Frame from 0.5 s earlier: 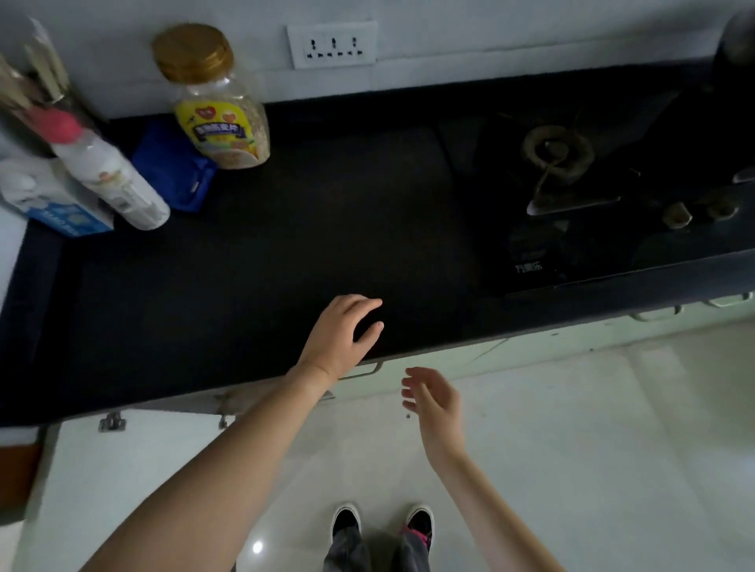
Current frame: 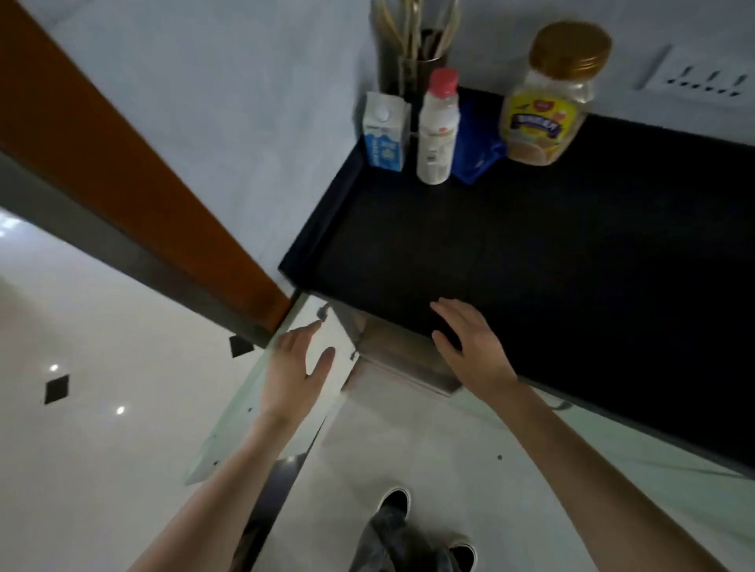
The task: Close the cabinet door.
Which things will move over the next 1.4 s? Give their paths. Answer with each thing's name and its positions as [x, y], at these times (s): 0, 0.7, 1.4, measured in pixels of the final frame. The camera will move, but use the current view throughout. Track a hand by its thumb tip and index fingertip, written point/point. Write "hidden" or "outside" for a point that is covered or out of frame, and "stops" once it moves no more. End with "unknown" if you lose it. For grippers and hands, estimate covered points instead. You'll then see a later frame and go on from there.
pale green cabinet door: [254, 407] [309, 405] [400, 350]
left hand: [329, 347]/[317, 325] [310, 394]/[306, 370] [400, 344]/[374, 335]
right hand: [436, 333]/[435, 305] [429, 317]/[416, 290] [430, 316]/[417, 288]

